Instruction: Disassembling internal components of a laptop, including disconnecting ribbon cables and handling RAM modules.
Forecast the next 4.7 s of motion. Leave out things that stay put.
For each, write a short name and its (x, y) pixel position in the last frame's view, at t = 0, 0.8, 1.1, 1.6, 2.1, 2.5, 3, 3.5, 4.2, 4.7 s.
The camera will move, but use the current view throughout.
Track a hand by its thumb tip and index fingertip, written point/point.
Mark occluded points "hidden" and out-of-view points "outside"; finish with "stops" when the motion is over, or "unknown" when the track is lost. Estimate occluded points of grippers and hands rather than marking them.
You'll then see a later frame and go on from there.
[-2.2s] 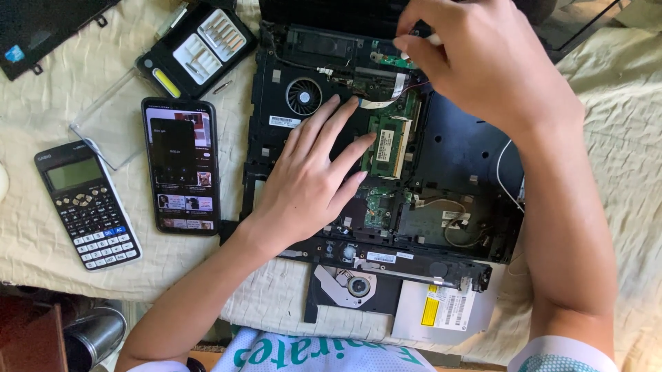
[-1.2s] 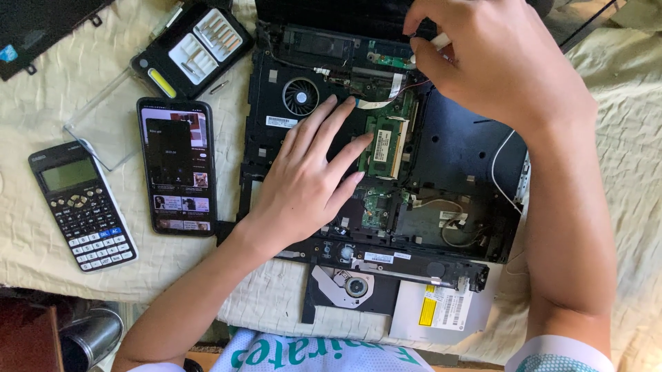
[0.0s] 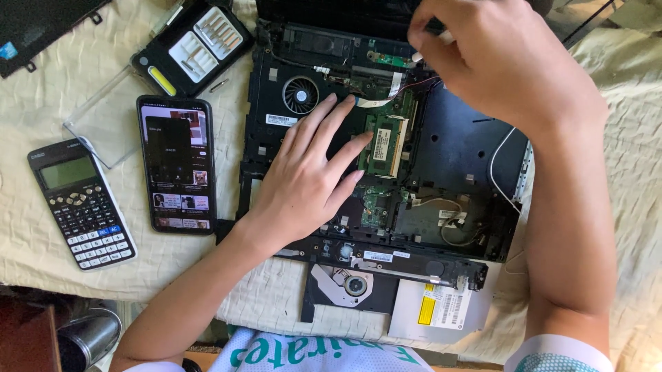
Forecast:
white screwdriver: (443, 39) (427, 54) (438, 40) (442, 41) (437, 41) (437, 40) (439, 43) stops
left hand: (361, 169)/(369, 135) (360, 169)/(369, 134) (361, 169)/(369, 135) (360, 168)/(369, 134) (362, 170)/(369, 134) (361, 169)/(369, 135) (359, 174)/(377, 143) (367, 189)/(388, 156) (374, 210)/(398, 169) (374, 210)/(396, 173)
right hand: (423, 38)/(423, 37) (416, 37)/(421, 38) (417, 40)/(414, 39) (423, 39)/(411, 37) (422, 47)/(407, 31) (421, 43)/(411, 30) (421, 42)/(412, 34) stops

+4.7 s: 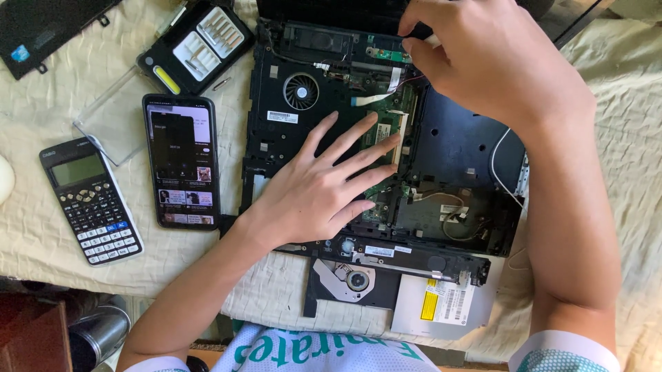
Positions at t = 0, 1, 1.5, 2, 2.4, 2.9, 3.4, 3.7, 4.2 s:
left hand: (374, 205)/(396, 168) (383, 193)/(388, 129) (382, 195)/(386, 131) (384, 196)/(391, 126) (386, 194)/(387, 119) (381, 186)/(387, 113) (388, 182)/(388, 109) (387, 180)/(384, 101) (364, 138)/(347, 78)
right hand: (417, 42)/(410, 33) (417, 40)/(412, 33) (416, 40)/(410, 33) (416, 40)/(410, 33) (421, 38)/(411, 34) (423, 39)/(413, 35) (422, 36)/(416, 30) (424, 34)/(420, 29) (423, 24)/(421, 22)

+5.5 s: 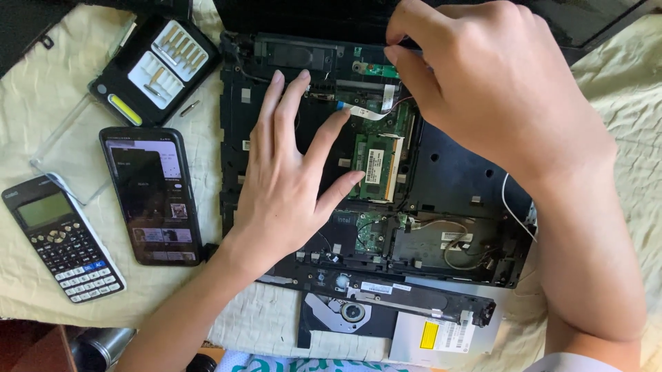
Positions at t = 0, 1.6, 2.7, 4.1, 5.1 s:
white screwdriver: (422, 57) (450, 46) (387, 112) (374, 112) (378, 109)
white ribbon cable with blue tip: (375, 116) (379, 122) (375, 127) (366, 126) (366, 124)
left hand: (365, 167)/(350, 105) (376, 186)/(365, 110) (376, 193)/(346, 102) (368, 180)/(349, 107) (370, 180)/(347, 108)
right hand: (405, 45)/(409, 45) (430, 54)/(421, 42) (390, 125)/(417, 131) (386, 119)/(403, 127) (381, 118)/(412, 125)

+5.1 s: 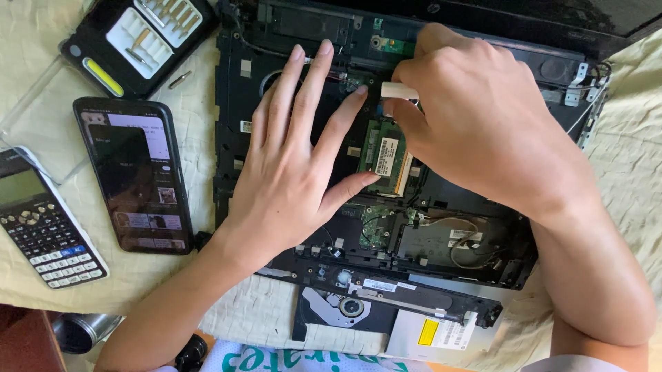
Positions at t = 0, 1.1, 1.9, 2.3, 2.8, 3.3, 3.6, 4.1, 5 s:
white screwdriver: (399, 91) (404, 86) (490, 55) (413, 81) (585, 25) (443, 60) (402, 99) (423, 86) (431, 98)
white ribbon cable with blue tip: (385, 107) (386, 107) (406, 105) (390, 108) (411, 101) (407, 109) (387, 107) (396, 106) (396, 116)
left hand: (386, 172)/(366, 88) (386, 173)/(365, 88) (386, 172)/(367, 83) (386, 169)/(365, 87) (387, 173)/(396, 107) (389, 181)/(384, 97) (379, 163)/(359, 82) (376, 158)/(355, 77) (375, 158)/(355, 77)
right hand: (401, 102)/(436, 112) (391, 100)/(431, 109) (443, 67)/(457, 78) (406, 105)/(436, 92) (421, 60)/(470, 70) (416, 67)/(437, 82) (394, 97)/(434, 106) (440, 81)/(460, 97) (435, 90)/(449, 112)

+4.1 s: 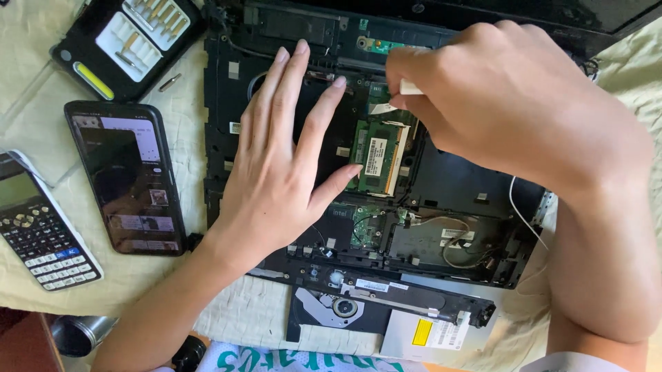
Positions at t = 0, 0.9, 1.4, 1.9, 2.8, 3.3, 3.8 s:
white screwdriver: (411, 88) (419, 99) (412, 62) (502, 20) (465, 26) hidden hidden
left hand: (365, 159)/(342, 79) (364, 159)/(342, 79) (358, 153)/(351, 89) (368, 158)/(360, 86) (372, 159)/(358, 80) stops
right hand: (427, 82)/(447, 97) (423, 92)/(436, 113) (377, 61)/(400, 64) (452, 37)/(472, 49) (441, 32)/(457, 46) unknown

